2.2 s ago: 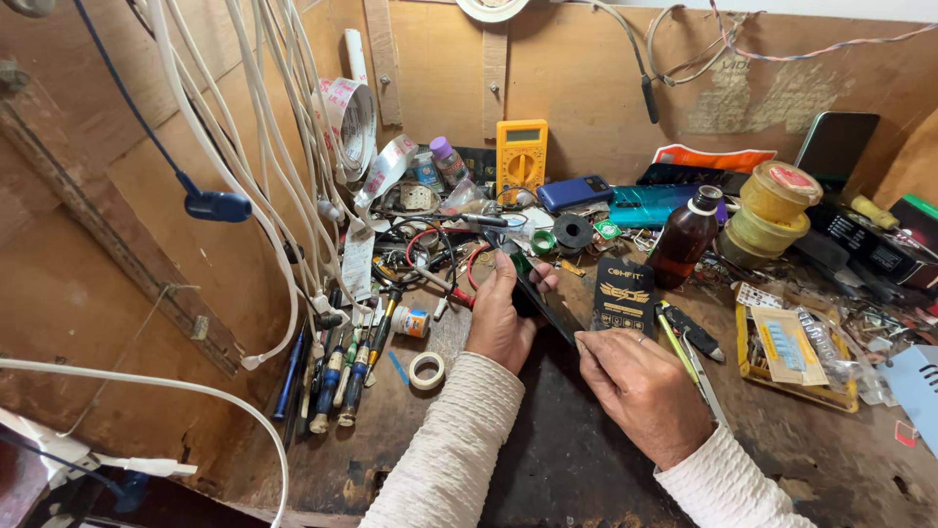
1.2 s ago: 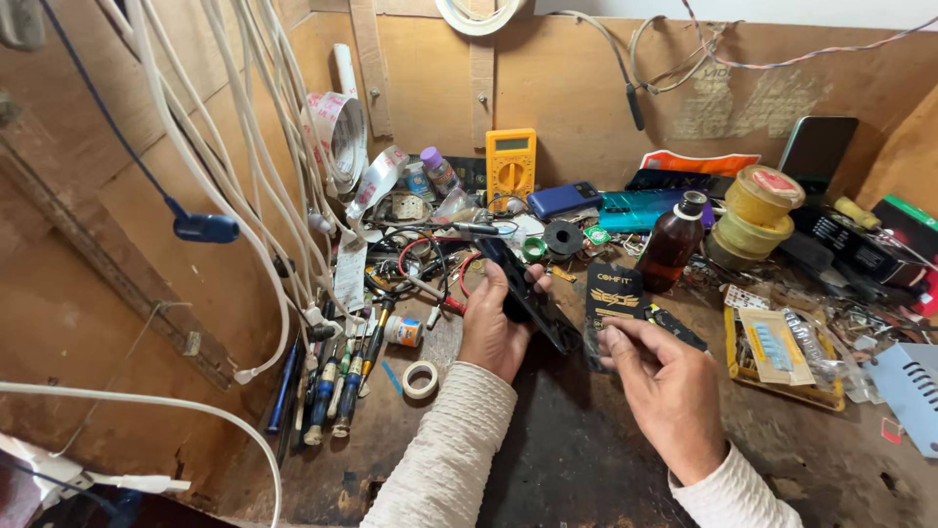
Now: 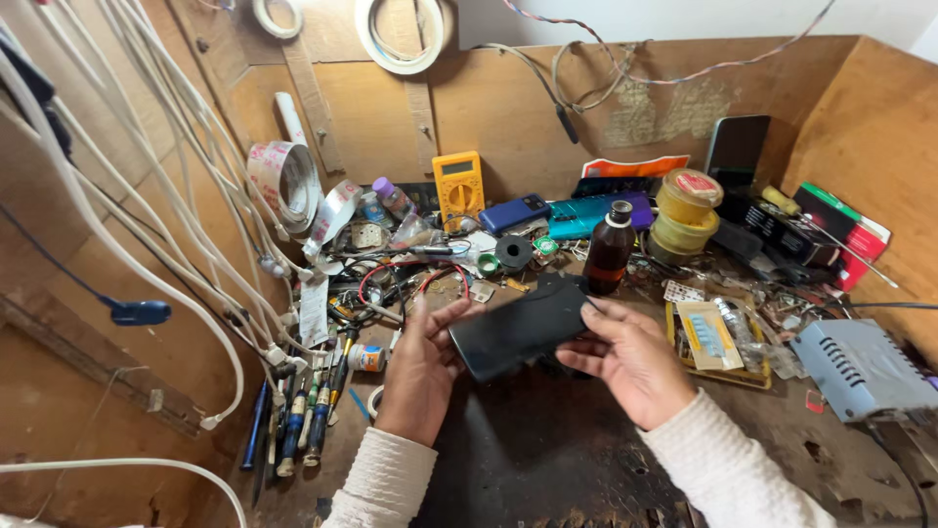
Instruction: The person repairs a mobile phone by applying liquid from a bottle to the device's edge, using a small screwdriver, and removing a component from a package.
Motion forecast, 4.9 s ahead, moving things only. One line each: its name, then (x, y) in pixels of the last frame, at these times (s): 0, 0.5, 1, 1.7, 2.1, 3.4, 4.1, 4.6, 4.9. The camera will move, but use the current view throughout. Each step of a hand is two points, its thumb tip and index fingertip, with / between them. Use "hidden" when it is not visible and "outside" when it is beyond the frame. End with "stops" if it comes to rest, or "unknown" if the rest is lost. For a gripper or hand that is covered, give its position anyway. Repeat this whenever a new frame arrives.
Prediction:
black smartphone: (519, 329) (533, 329) (469, 318) (479, 329) (471, 324) (487, 318) (489, 305) (477, 308) (480, 311)
left hand: (416, 301)/(466, 305) (541, 386)/(503, 290) (468, 304)/(487, 294) (440, 305)/(482, 297) (437, 308)/(477, 297) (451, 274)/(474, 282) (501, 275)/(445, 236) (488, 272)/(433, 239) (478, 273)/(435, 241)
right hand: (589, 310)/(574, 304) (563, 296)/(545, 299) (577, 276)/(554, 286) (507, 336)/(495, 305) (497, 358)/(481, 317) (514, 347)/(515, 331) (536, 341)/(542, 330) (531, 285)/(527, 270) (595, 298)/(598, 297)

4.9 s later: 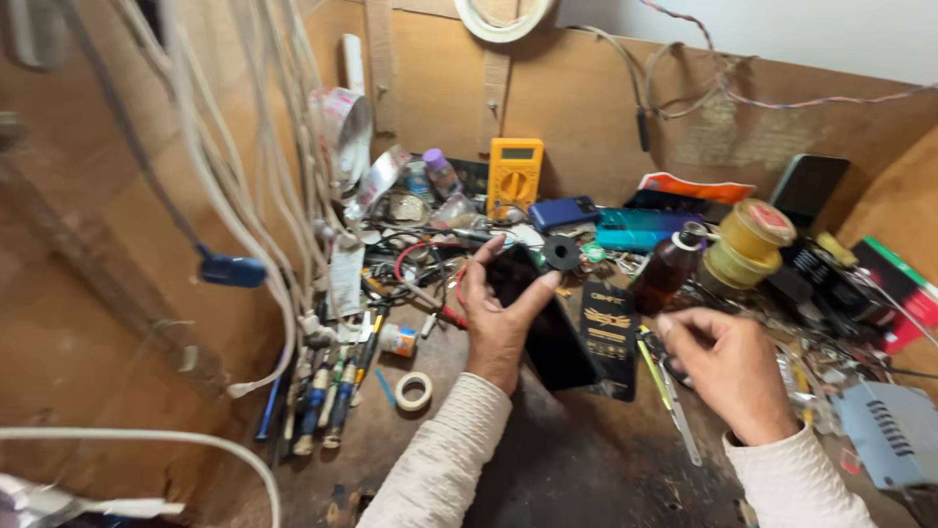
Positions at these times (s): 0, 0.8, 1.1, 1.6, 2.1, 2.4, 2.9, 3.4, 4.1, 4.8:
black smartphone: (545, 323) (574, 345) (596, 334) (542, 288) (560, 400) (557, 343) (571, 348) (569, 342) stops
small glue tube with yellow band: (656, 340) (656, 340) (656, 340) (656, 340) (656, 340) (656, 340) (656, 340) (656, 340) (663, 337) (678, 343)
flat black plastic piece: (681, 366) (681, 366) (681, 366) (681, 366) (681, 366) (681, 366) (681, 366) (681, 366) (691, 359) (704, 369)
yellow-green tweezers: (654, 370) (654, 370) (654, 370) (654, 370) (654, 370) (654, 370) (654, 370) (677, 379) (662, 400) (662, 400)
left hand: (554, 282)/(504, 238) (577, 295)/(544, 268) (597, 292)/(554, 264) (565, 304)/(527, 277) (534, 299)/(533, 278) (562, 296)/(524, 267) (572, 298)/(543, 271) stops
right hand: (663, 329)/(662, 326) (697, 394)/(701, 387) (645, 356)/(653, 337) (413, 329)/(420, 314) (477, 323)/(477, 308) (550, 335)/(549, 319) (728, 384)/(720, 376) (688, 413)/(701, 411) (687, 374)/(704, 365) (702, 386)/(721, 378)

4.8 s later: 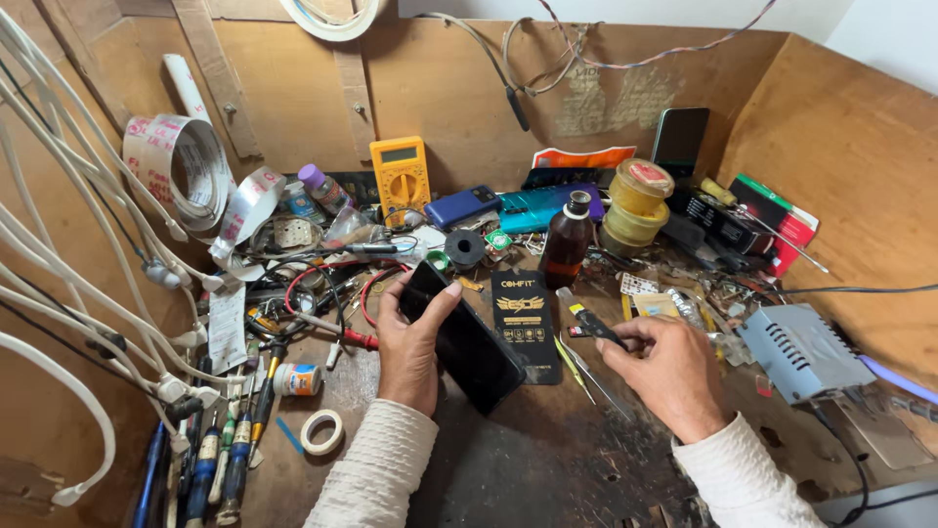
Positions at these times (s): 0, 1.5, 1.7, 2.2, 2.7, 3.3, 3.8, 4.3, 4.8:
black smartphone: (462, 337) (459, 336) (459, 336) (459, 336) (459, 336) (468, 345) (475, 335) (444, 315) (412, 313)
small glue tube with yellow band: (579, 311) (567, 313) (564, 313) (539, 321) (540, 315) (552, 324) (518, 316) (559, 298) (473, 376)
left hand: (451, 291)/(421, 272) (552, 285)/(528, 295) (552, 300)/(551, 310) (517, 298)/(519, 307) (471, 301)/(468, 298) (411, 319)/(431, 324) (429, 290)/(449, 294) (402, 276)/(410, 268) (360, 273)/(366, 263)
right hand: (604, 348)/(620, 336) (605, 357)/(618, 342) (603, 360)/(615, 343) (602, 341)/(624, 328) (548, 331)/(542, 328) (462, 397)/(516, 340) (469, 383)/(518, 339) (521, 324)/(532, 324) (441, 411)/(445, 379)

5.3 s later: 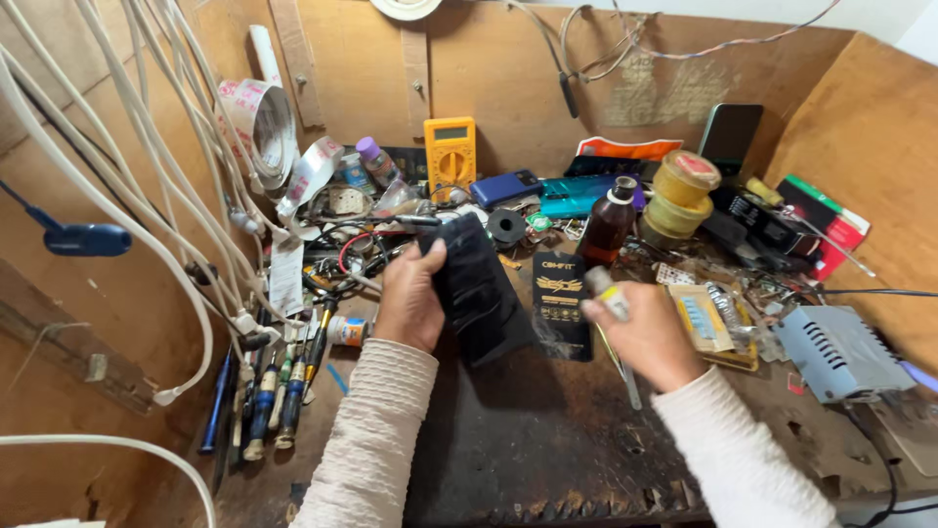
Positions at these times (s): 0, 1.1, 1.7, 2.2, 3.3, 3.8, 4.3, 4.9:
black smartphone: (476, 290) (506, 316) (501, 315) (501, 316) (500, 317) (499, 321) (494, 319) (505, 319)
small glue tube with yellow band: (610, 295) (544, 247) (503, 231) (495, 235) (497, 240) (496, 243) (500, 259) (536, 249)
left hand: (440, 247)/(444, 237) (476, 257)/(482, 254) (436, 243)/(461, 237) (434, 244)/(460, 243) (436, 247)/(464, 244) (434, 250)/(463, 249) (430, 251)/(459, 248) (441, 243)/(473, 242)
right hand: (583, 307)/(597, 304) (544, 245)/(541, 255) (500, 232)/(501, 217) (493, 236)/(494, 219) (493, 242)/(495, 226) (495, 247)/(496, 232) (500, 264)/(501, 249) (528, 251)/(526, 244)

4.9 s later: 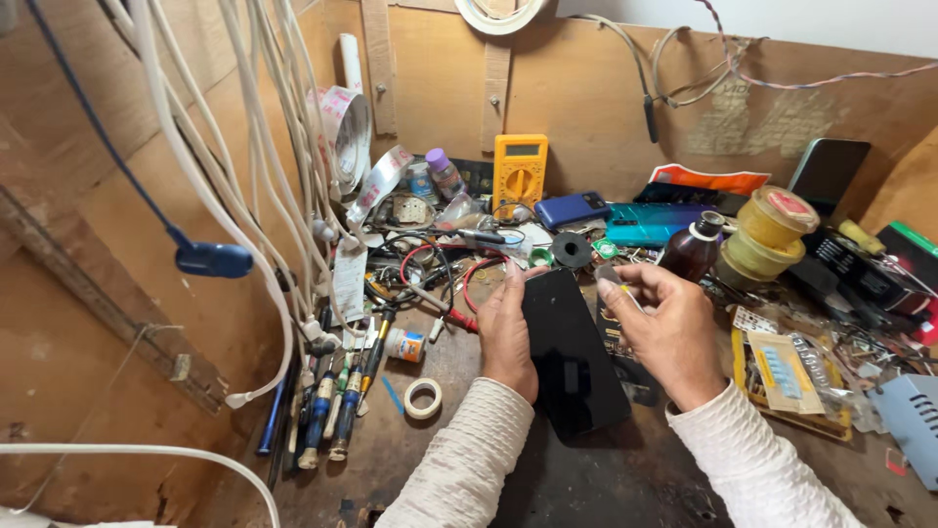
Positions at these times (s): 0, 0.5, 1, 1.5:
small glue tube with yellow band: (616, 285) (608, 265) (631, 304) (655, 311)
right hand: (607, 286)/(604, 278) (601, 271)/(597, 252) (619, 271)/(598, 263) (665, 303)/(689, 270)

